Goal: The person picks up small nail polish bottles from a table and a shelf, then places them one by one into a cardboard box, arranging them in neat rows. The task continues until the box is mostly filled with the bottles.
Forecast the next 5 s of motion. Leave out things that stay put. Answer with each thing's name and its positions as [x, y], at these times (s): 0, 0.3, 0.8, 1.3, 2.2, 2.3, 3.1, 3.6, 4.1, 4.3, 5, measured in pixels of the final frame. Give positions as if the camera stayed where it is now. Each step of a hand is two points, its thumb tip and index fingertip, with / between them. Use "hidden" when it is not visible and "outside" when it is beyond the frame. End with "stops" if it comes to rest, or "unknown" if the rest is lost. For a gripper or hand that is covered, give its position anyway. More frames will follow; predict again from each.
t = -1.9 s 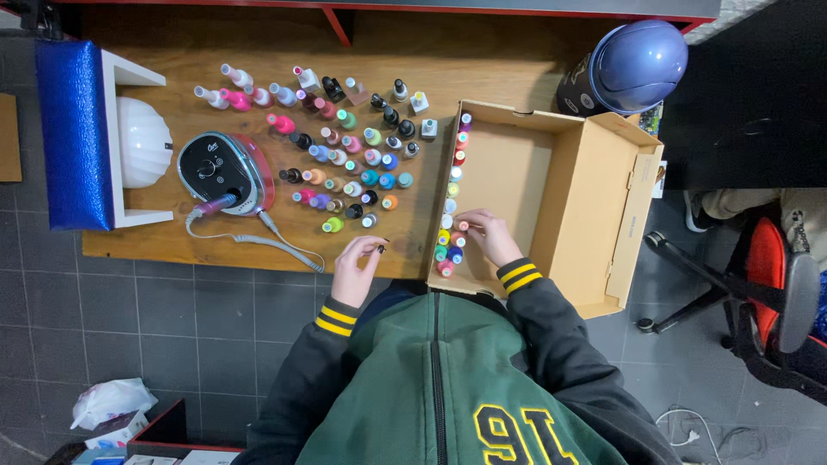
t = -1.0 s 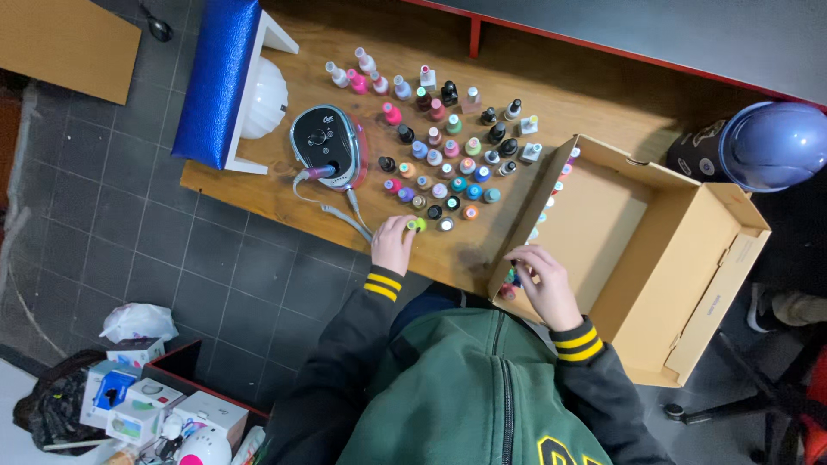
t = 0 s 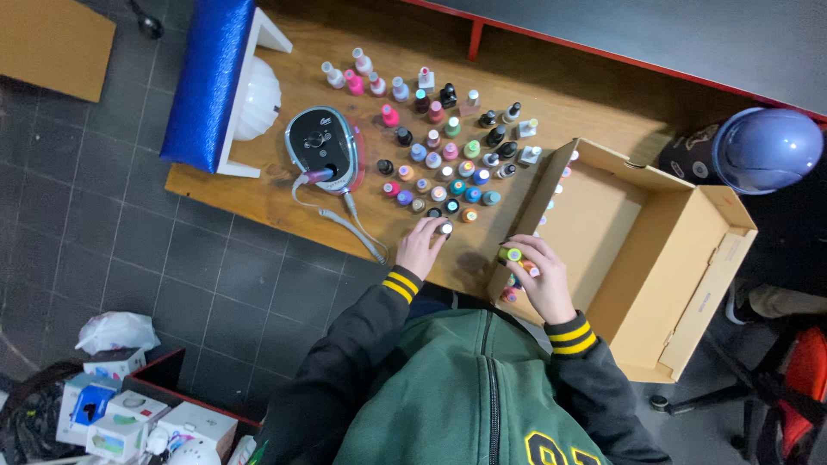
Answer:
lime green nail polish bottle: [510, 254] [554, 247] [552, 238] [546, 242] stops
silver-gray nail polish bottle: [445, 229] [447, 229] [457, 244] [480, 250] [551, 255] [562, 247] [552, 227] stops
orange nail polish bottle: [469, 214] [469, 214] [469, 214] [469, 214] [469, 214] [469, 214] [469, 214] [469, 214] [472, 223] [482, 244] [495, 255]
left hand: [444, 236]/[445, 221] [448, 235]/[453, 226] [452, 247]/[460, 233] [474, 253]/[483, 239] [551, 269]/[562, 249] [533, 262]/[543, 243] [452, 242]/[459, 237] [465, 229]/[471, 212] [472, 227]/[477, 218] [479, 249]/[485, 239] [425, 228]/[425, 210]
right hand: [505, 262]/[504, 246] [546, 255]/[549, 238] [547, 246]/[547, 231] [548, 251]/[544, 234] [554, 264]/[558, 250] [569, 252]/[574, 240] [552, 235]/[557, 223] [578, 243]/[576, 232] [526, 254]/[521, 244] [493, 258]/[495, 236] [490, 262]/[490, 250]

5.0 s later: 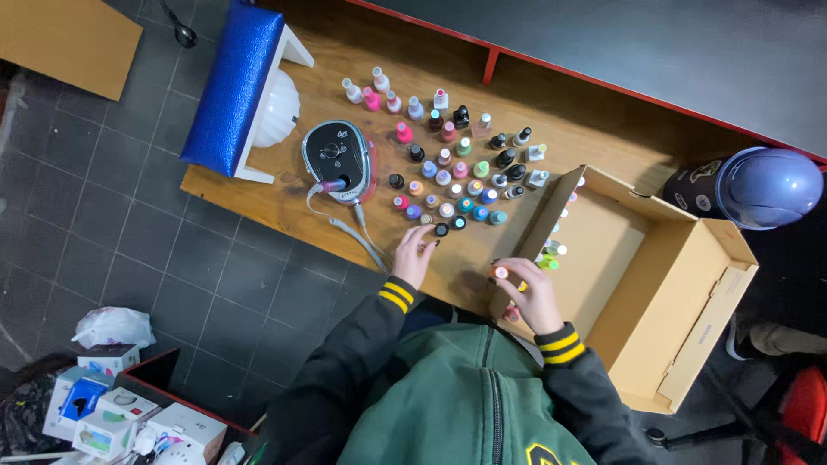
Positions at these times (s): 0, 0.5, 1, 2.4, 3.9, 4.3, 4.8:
orange nail polish bottle: [500, 274] [541, 270] [581, 234] [562, 233] stops
black nail polish bottle: [441, 230] [445, 241] [465, 259] [558, 265] [568, 218] stops
left hand: [432, 243]/[433, 225] [443, 246]/[448, 232] [458, 265]/[464, 247] [558, 283]/[568, 258] [430, 252]/[435, 237] [410, 233]/[416, 219] [422, 227]/[425, 210]
right hand: [495, 280]/[496, 268] [537, 278]/[540, 264] [577, 238]/[583, 225] [566, 273]/[572, 257] [545, 244]/[542, 238] [466, 233]/[462, 221] [457, 229]/[455, 217]

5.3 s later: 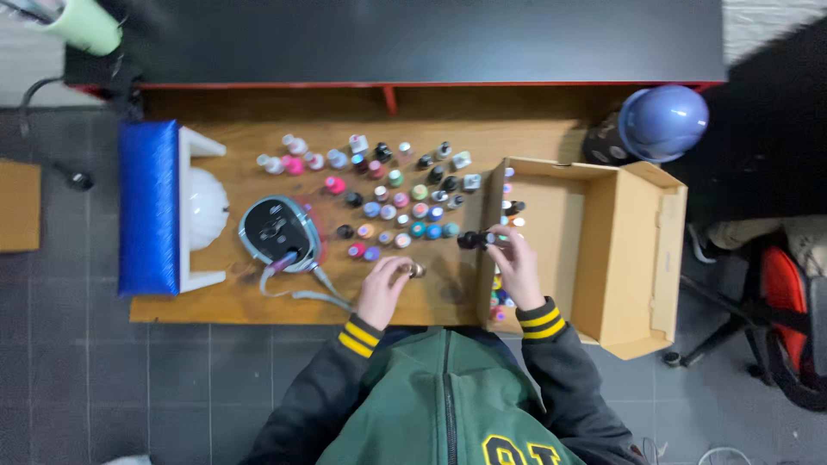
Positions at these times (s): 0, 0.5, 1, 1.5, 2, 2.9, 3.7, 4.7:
black nail polish bottle with pale blue cap top: [476, 240] [534, 192] [517, 192] stops
bronze nail polish bottle: [412, 270] [443, 266] [450, 270] [490, 245] [531, 234] [524, 179] [519, 179] [517, 177]
left hand: [408, 276]/[412, 263] [435, 274]/[439, 259] [443, 278]/[446, 262] [489, 253]/[489, 237] [522, 261]/[528, 241] [447, 289]/[453, 277] [442, 289]/[447, 277] [369, 266]/[368, 254]
right hand: [488, 246]/[490, 231] [544, 194]/[549, 181] [523, 195]/[524, 183] [527, 235]/[522, 223] [540, 240]/[543, 227] [530, 183]/[532, 173] [539, 190]/[533, 182] [414, 289]/[404, 288]

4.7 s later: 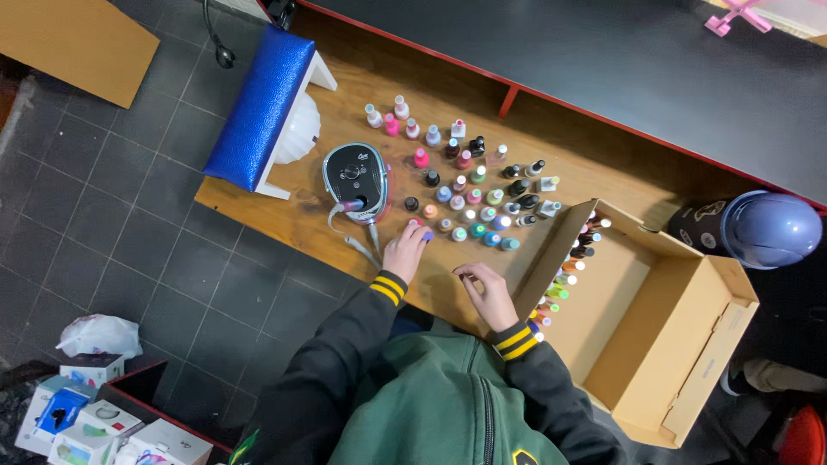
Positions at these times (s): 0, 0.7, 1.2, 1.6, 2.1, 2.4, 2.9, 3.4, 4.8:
purple nail polish bottle: [426, 236] [432, 261] [456, 269] [469, 270] [556, 291] [605, 313] [610, 280] [608, 235] [607, 229]
hot pink nail polish bottle: [416, 223] [416, 223] [410, 222] [415, 230] [433, 242] [456, 256] [482, 278] [491, 289] [614, 252]
left hand: [424, 241]/[429, 230] [424, 261]/[424, 242] [408, 231]/[405, 213] [412, 232]/[412, 219] [431, 239]/[431, 225] [455, 248]/[460, 236] [481, 272]/[487, 258] [488, 289]/[491, 275] [527, 288]/[538, 273]
right hand: [464, 278]/[456, 272] [431, 268]/[430, 255] [450, 274]/[454, 261] [462, 276]/[467, 263] [550, 298]/[559, 285] [601, 317]/[612, 307] [608, 285]/[619, 274] [608, 240]/[615, 229] [608, 259]/[627, 247]

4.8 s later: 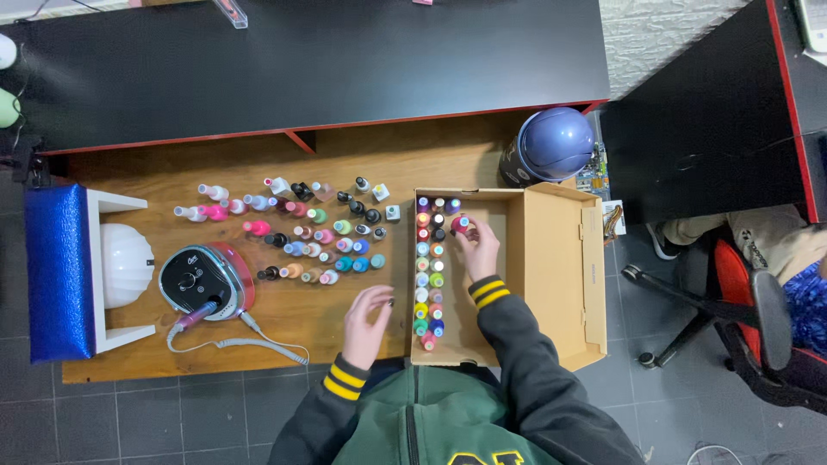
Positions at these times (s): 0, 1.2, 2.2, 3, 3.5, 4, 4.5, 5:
pale gray nail polish bottle with lilac cap top: [328, 276] [328, 276] [341, 321] [370, 310] [454, 256] [454, 234] stops
beige nail polish bottle: [309, 275] [309, 275] [309, 275] [304, 277] [317, 300] [348, 315] [393, 302] [426, 307]
left hand: [387, 306]/[388, 289] [324, 299]/[316, 283] [326, 334]/[325, 319] [303, 284]/[300, 272] [308, 304]/[310, 291] [343, 321]/[341, 306] [393, 311]/[392, 296] [430, 315]/[427, 298]
right hand: [458, 233]/[466, 216] [433, 283]/[433, 279] [330, 332]/[324, 320] [360, 318]/[357, 306] [448, 259]/[451, 249] [449, 240]/[452, 228] [445, 276]/[446, 259] [428, 311]/[428, 295]

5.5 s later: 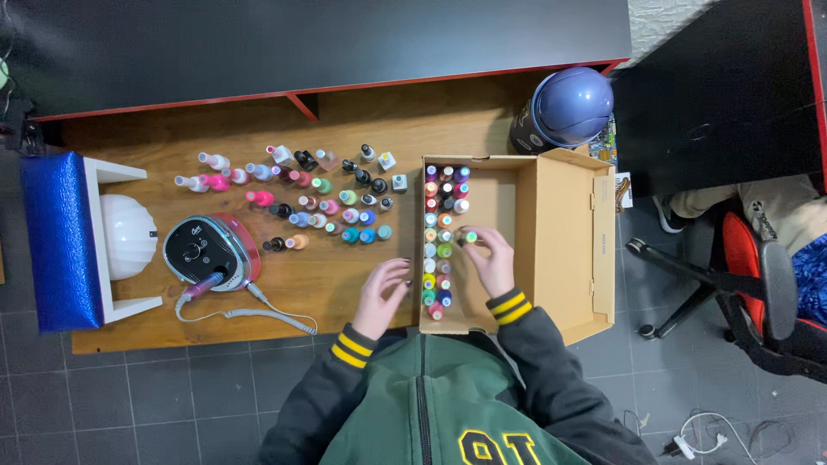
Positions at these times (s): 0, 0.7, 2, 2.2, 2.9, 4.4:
beige nail polish bottle: [467, 236] [462, 220] stops
teal nail polish bottle: [350, 235] [350, 235] [352, 278] [340, 287] [360, 284] [457, 236]
peach nail polish bottle: [296, 242] [296, 242] [296, 242] [296, 242] [299, 243] [392, 287]
left hand: [405, 284]/[404, 264] [356, 289]/[353, 272] [337, 291]/[334, 278] [313, 294]/[308, 280] [286, 253]/[281, 240] [384, 293]/[385, 280]
right hand: [463, 244]/[464, 231] [462, 226]/[464, 213] [335, 296]/[328, 274] [322, 301]/[317, 288] [345, 296]/[342, 285] [466, 259]/[470, 238]

